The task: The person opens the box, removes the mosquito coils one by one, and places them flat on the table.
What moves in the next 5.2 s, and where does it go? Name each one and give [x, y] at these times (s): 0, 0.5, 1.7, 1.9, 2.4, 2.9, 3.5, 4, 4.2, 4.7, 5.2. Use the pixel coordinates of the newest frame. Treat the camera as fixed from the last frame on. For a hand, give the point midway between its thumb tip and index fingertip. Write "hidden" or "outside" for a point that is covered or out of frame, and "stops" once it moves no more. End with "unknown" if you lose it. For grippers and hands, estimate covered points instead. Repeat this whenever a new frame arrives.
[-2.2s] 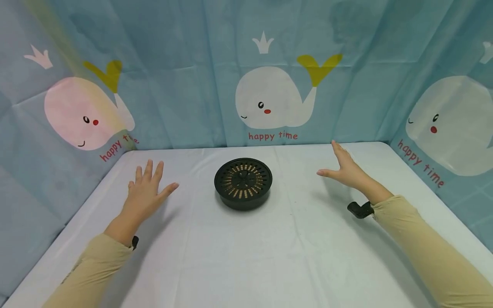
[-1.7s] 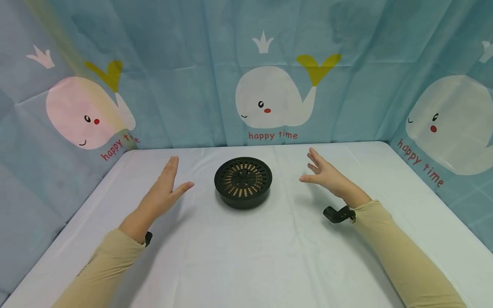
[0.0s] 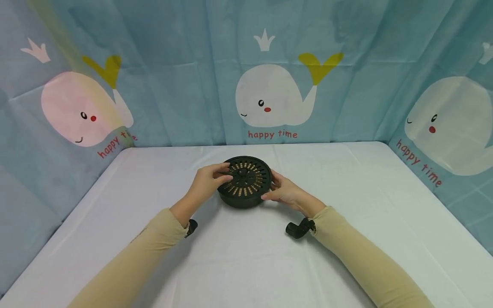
left hand: [225, 171] [237, 167] [239, 166] [239, 166] [239, 166] [239, 166] [239, 166] [238, 166] [238, 166] [238, 166] [235, 161]

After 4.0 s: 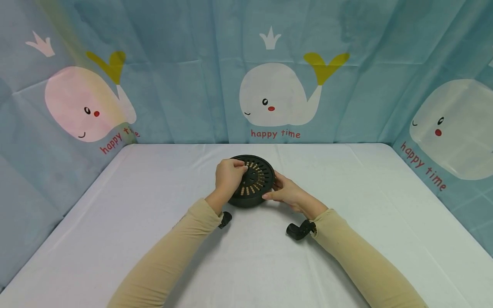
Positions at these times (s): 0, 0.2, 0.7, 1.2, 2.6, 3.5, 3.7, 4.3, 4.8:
black slotted round lid: [248, 176] [248, 176] [248, 175] [245, 174] [215, 177] [189, 184] [180, 185] [163, 188] [157, 189]
left hand: [241, 165] [241, 165] [241, 165] [238, 160] [203, 163] [176, 172] [168, 172] [150, 176] [143, 177]

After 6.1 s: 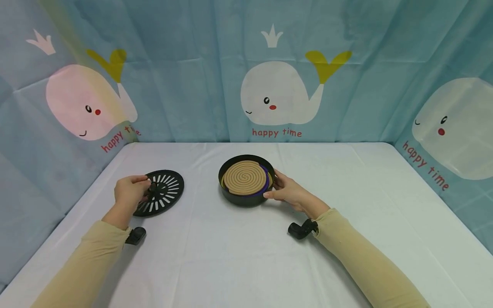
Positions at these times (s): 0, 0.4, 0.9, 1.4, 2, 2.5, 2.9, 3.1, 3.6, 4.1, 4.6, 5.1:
left hand: [141, 181] [136, 173] [165, 172] [201, 180] [221, 177] stops

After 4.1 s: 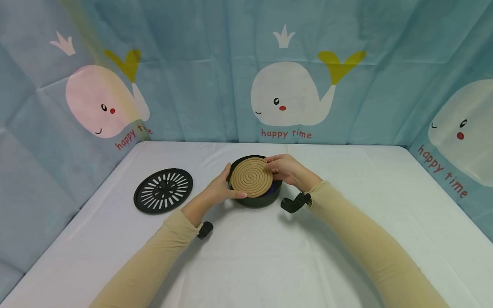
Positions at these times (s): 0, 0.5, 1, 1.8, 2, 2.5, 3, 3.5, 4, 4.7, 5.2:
tan mosquito coil: [252, 176] [254, 177] [261, 175] [261, 167] [270, 162] [299, 158] [308, 162] [308, 171] stops
right hand: [259, 163] [260, 169] [270, 166] [271, 159] [281, 155] [310, 153] [320, 159] [320, 167] [325, 168] [330, 163] [303, 158]

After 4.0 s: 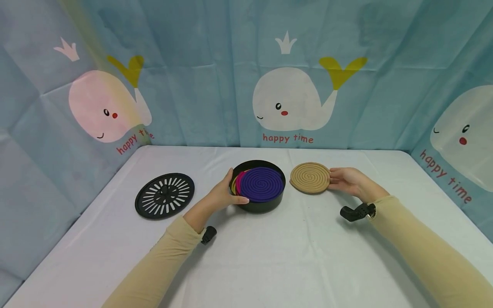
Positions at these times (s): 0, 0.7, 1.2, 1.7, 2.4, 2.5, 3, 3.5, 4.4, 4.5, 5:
right hand: [327, 172] [332, 168] [306, 162] [276, 160] [259, 161] [258, 161] [258, 163] [260, 164] [260, 168] [261, 170] [271, 161]

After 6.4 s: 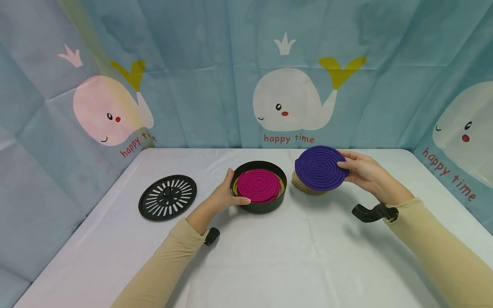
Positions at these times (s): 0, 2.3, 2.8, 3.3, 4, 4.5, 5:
purple mosquito coil: [321, 168] hidden hidden [353, 181] [353, 181] [353, 181] hidden

